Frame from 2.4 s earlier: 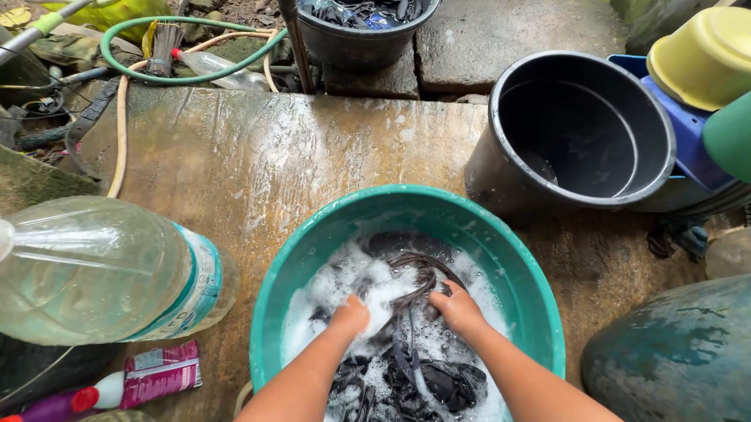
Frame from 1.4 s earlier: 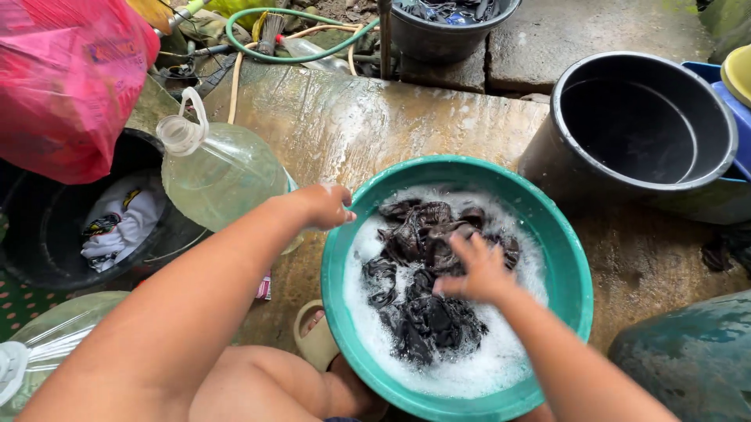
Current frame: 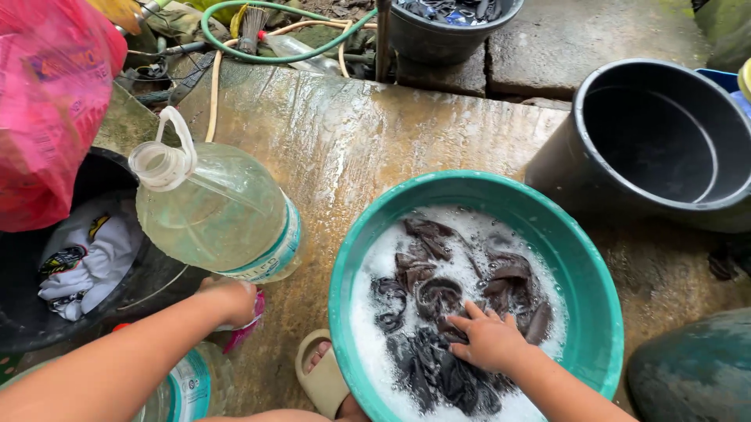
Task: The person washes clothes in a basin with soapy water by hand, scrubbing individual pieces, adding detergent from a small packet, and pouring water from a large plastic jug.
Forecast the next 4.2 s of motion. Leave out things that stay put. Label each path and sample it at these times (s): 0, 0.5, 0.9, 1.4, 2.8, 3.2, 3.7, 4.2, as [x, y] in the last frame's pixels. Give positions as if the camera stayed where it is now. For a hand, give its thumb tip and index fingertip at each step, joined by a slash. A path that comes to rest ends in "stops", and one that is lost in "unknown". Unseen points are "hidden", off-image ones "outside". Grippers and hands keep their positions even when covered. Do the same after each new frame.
pink detergent packet: [246, 321] [449, 310] [579, 219] [572, 199] [566, 187] [539, 207] [546, 203] [409, 229]
left hand: [243, 310]/[242, 306] [401, 317]/[402, 315] [522, 202]/[530, 182] [491, 281]/[475, 245] [447, 251]/[435, 246] [429, 243]/[419, 231] [421, 231]/[410, 218] [404, 197]/[388, 195]
right hand: [453, 352]/[452, 320] [463, 283]/[430, 309] [606, 235]/[578, 227] [604, 209]/[596, 200] [591, 200]/[575, 191] [558, 217]/[560, 211] [569, 217]/[569, 208] [441, 234]/[426, 224]

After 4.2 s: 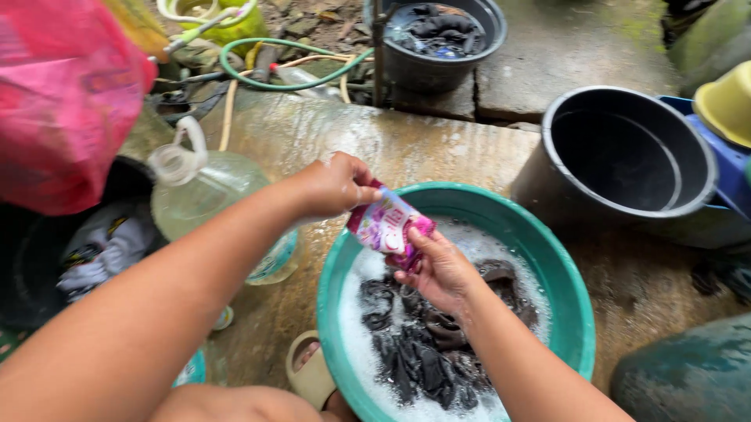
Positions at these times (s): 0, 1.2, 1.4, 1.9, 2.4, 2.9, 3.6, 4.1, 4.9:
pink detergent packet: [388, 225] [230, 336] [236, 336] [233, 320] stops
large clear plastic water jug: [221, 202] [221, 202] [221, 202] [221, 210] [268, 214] [304, 234] [310, 244] stops
left hand: [382, 194]/[370, 194] [226, 335]/[221, 328] [233, 327]/[224, 318] [271, 301]/[256, 298] [236, 238]/[245, 243] [266, 217]/[274, 230] [240, 193]/[242, 203] [227, 195]/[227, 197] [225, 189]/[221, 192]
right hand: [415, 229]/[405, 222] [273, 197]/[276, 193] [229, 173]/[237, 156] [218, 178]/[219, 167] [256, 196]/[282, 196] [327, 211]/[356, 213] [393, 248]/[417, 261] [408, 254]/[426, 275] [412, 252]/[417, 272]

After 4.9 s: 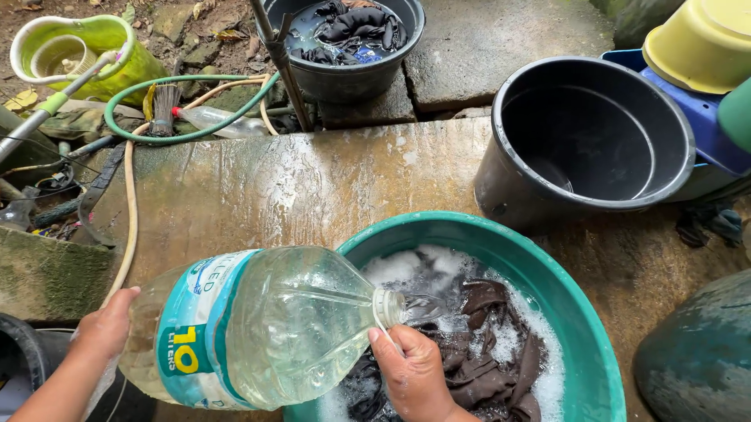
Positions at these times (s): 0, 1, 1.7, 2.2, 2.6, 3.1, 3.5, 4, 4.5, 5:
large clear plastic water jug: [256, 328] [262, 325] [141, 323] [135, 354] stops
dark brown garment: [487, 352] [487, 352] [487, 352] [487, 352] [487, 352] [434, 355] [437, 358] [446, 384] [467, 380] [451, 349]
left hand: [135, 296]/[134, 296] [182, 313]/[203, 318] [58, 293]/[85, 292] [169, 255]/[161, 239] [385, 285]/[385, 261] [388, 300]/[392, 297] [408, 321]/[405, 315] [420, 321]/[411, 287] [400, 338]/[392, 316] [414, 303]/[424, 263]
right hand: [376, 338]/[388, 363] [288, 315]/[322, 336] outside [408, 317]/[403, 289] [438, 283]/[437, 256] [431, 295]/[439, 284] [421, 295]/[422, 290] [435, 367]/[421, 334] [430, 357]/[426, 302] [434, 308]/[436, 286]

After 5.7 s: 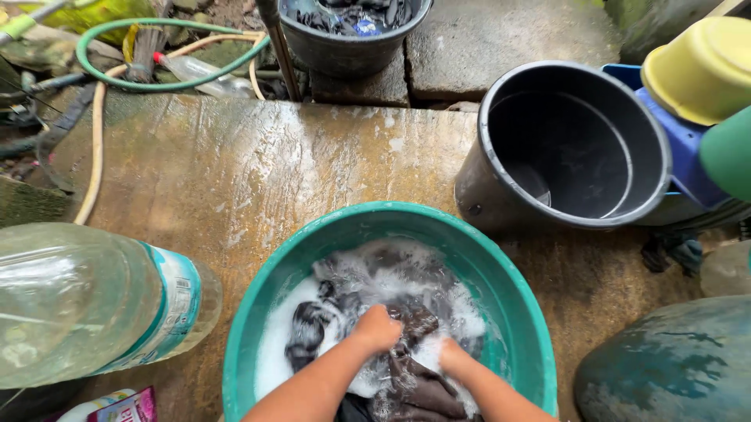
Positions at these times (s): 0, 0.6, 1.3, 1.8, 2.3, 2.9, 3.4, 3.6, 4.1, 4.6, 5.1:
dark brown garment: [417, 358] [480, 421] [405, 367] [396, 343] [383, 399] [383, 399] [383, 399] [383, 399] [383, 399] [341, 359] [325, 311]
black garment: [352, 408] [352, 408] [352, 408] [351, 397] [393, 298] [386, 303] [386, 316] [395, 307] [410, 296] [423, 339] [411, 328]
left hand: [395, 324]/[385, 318] [418, 296]/[427, 266] [347, 384]/[339, 307] [351, 371]/[349, 365] [395, 283]/[403, 273] [348, 333]/[348, 315] [357, 301]/[353, 278] [379, 285]/[379, 261] [364, 364]/[384, 314] [357, 276]/[344, 257] [342, 333]/[369, 300]
right hand: [412, 352]/[416, 333] [503, 312]/[483, 281] [417, 361]/[400, 301] [412, 406]/[401, 346] [429, 312]/[428, 308] [408, 341]/[403, 290] [410, 323]/[423, 317] [434, 300]/[436, 292] [424, 335]/[402, 285] [450, 386]/[439, 355] [424, 372]/[421, 304]

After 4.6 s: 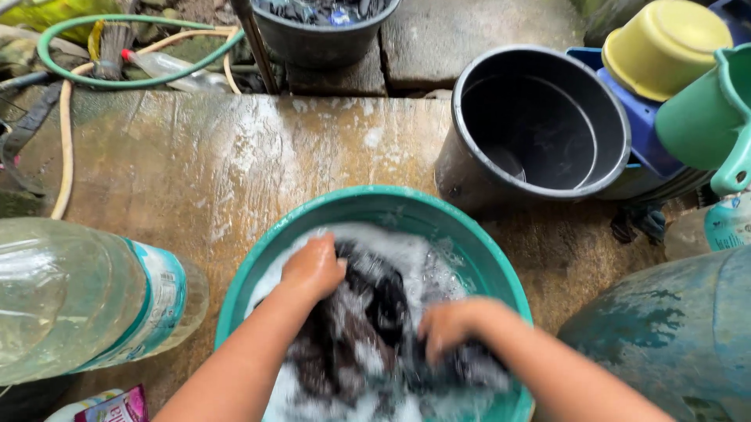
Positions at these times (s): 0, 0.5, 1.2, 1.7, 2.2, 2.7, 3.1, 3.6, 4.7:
dark brown garment: [331, 346] [312, 300] [324, 339] stops
black garment: [411, 322] [399, 314] [414, 363] [414, 339] [402, 383] outside [424, 404] [435, 373] [449, 385]
left hand: [344, 265]/[330, 248] [331, 322]/[357, 289] [364, 366]/[379, 337] [367, 330]/[367, 288] [359, 333]/[378, 328] [403, 325]/[414, 321] [391, 335]/[411, 332] [387, 334]/[417, 342] [353, 291]/[361, 294]
right hand: [439, 365]/[427, 338] [413, 356]/[407, 290] [410, 367]/[403, 337] [469, 318]/[481, 291] [451, 338]/[439, 327] [416, 346]/[427, 344] [435, 346]/[432, 318] [514, 284]/[508, 278] [318, 411]/[350, 397]

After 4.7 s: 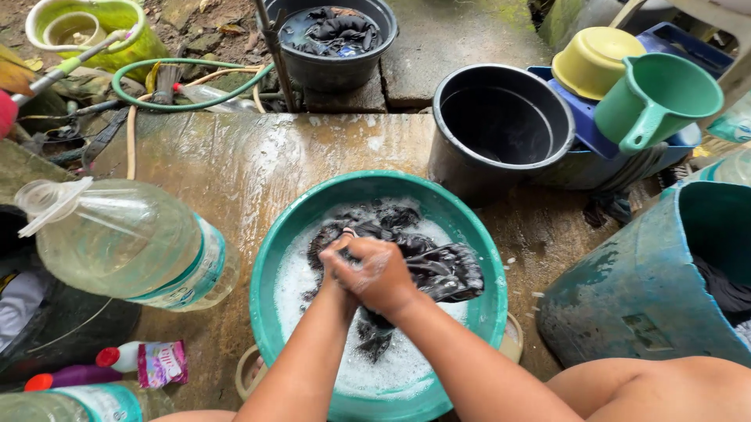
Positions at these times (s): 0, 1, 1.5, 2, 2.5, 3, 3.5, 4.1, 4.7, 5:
black garment: [417, 267] [377, 245] [370, 249] [364, 248] [378, 248] [359, 242] [343, 248] [375, 254] [352, 235] [408, 237]
left hand: [353, 226]/[359, 230] [358, 243]/[354, 246] [321, 220]/[317, 224] [336, 208]/[340, 183] [350, 234]/[377, 239] [346, 232]/[361, 222] [313, 193]/[331, 194] [354, 211]/[374, 216] [309, 203]/[339, 198] [403, 236]/[404, 241]
right hand: [328, 260]/[348, 265] [400, 189]/[388, 193] [392, 204]/[387, 208] [363, 290]/[364, 255] [329, 267]/[341, 257] [392, 249]/[388, 202] [407, 236]/[391, 210] [404, 191]/[416, 213] [408, 236]/[398, 219] [346, 241]/[381, 247]

